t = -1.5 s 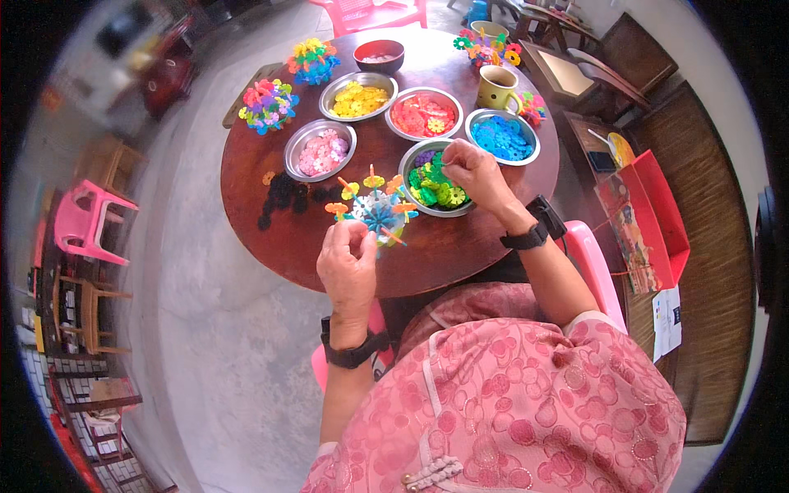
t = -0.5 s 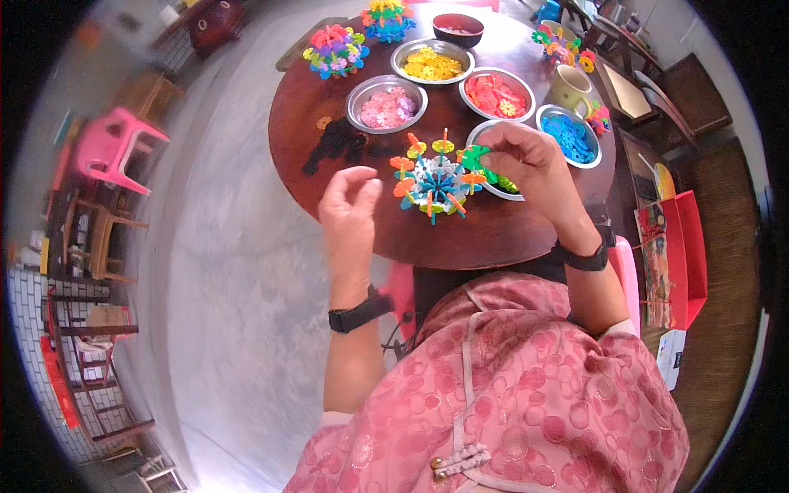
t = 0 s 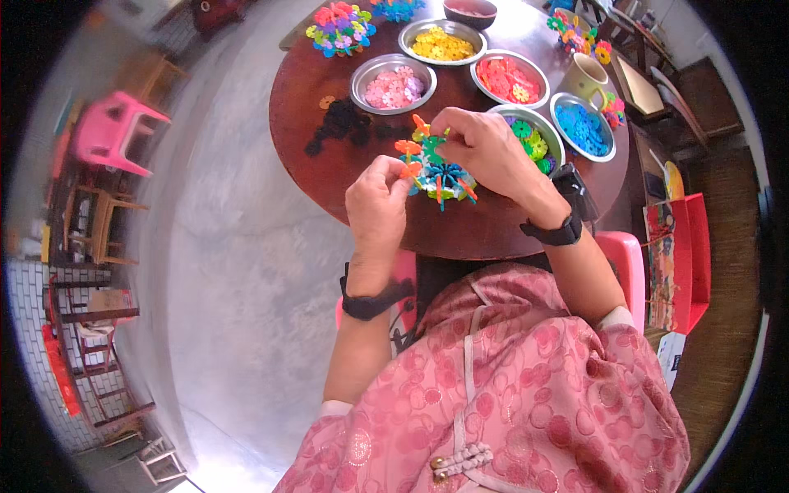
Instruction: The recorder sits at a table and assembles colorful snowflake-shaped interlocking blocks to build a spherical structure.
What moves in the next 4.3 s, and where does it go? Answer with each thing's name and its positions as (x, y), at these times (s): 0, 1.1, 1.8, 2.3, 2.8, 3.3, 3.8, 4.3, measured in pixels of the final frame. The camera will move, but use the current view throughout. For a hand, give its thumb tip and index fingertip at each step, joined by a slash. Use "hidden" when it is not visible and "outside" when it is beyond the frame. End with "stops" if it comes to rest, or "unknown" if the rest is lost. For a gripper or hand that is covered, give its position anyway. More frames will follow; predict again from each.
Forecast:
green snowflake block: (433, 148) (427, 156) (426, 160) (423, 159) (435, 165) (434, 171) (425, 183) (438, 180)
left hand: (407, 174)/(402, 168) (415, 175)/(408, 171) (409, 180)/(404, 176) (415, 174)/(407, 174) (426, 173)/(419, 174) (429, 177)/(421, 175) (409, 159)/(398, 155) (415, 171)/(409, 166)
right hand: (442, 144)/(442, 125) (432, 148)/(434, 134) (437, 155)/(439, 147) (432, 145)/(435, 137) (438, 155)/(441, 149) (438, 158)/(437, 153) (434, 172)/(432, 167) (449, 151)/(448, 145)

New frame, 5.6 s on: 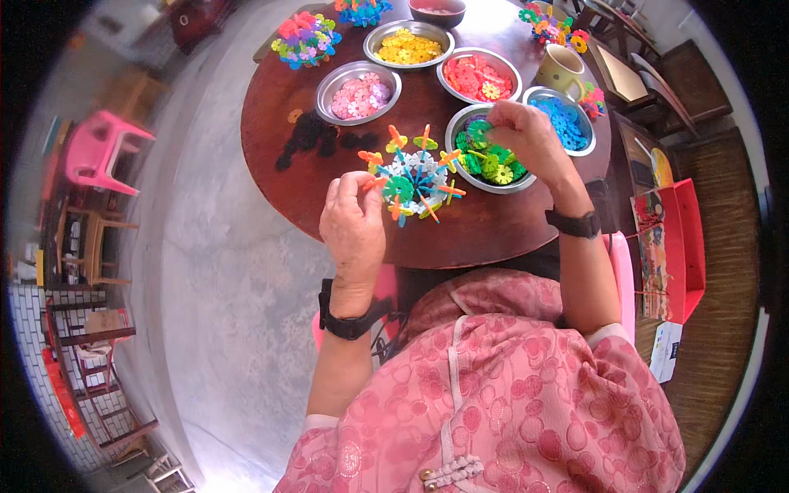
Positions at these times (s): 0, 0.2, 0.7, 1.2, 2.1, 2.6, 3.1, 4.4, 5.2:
green snowflake block: (481, 133) (448, 136) (408, 158) (398, 166) (398, 169) (397, 168) (397, 163) (398, 161) (404, 174)
right hand: (494, 130)/(492, 124) (461, 135)/(452, 128) (417, 149)/(411, 144) (409, 159)/(400, 153) (407, 159)/(402, 157) (404, 158)/(399, 155) (403, 155)/(398, 152) (403, 152)/(395, 146) (407, 173)/(410, 167)

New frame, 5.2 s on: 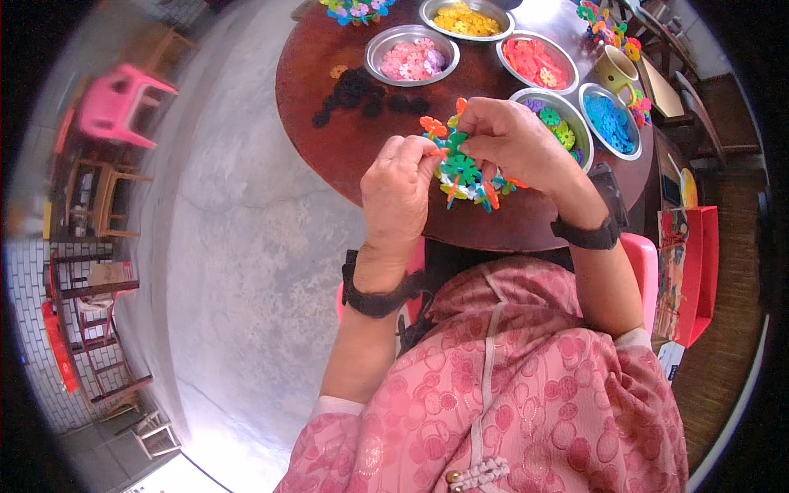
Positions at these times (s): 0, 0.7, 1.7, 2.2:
partly built snowflake-block sphere with orange tips: (469, 165) (468, 169) (465, 149) (450, 150)
green snowflake block: (460, 170) (457, 175) (479, 154) (466, 159)
green snowflake block: (457, 144) (451, 148) (456, 144) (442, 151)
left hand: (437, 149)/(429, 146) (433, 154)/(434, 148) (415, 146)/(412, 140) (412, 156)/(404, 154)
right hand: (461, 144)/(464, 138) (460, 148)/(460, 143) (556, 107)/(554, 100) (570, 117)/(567, 107)

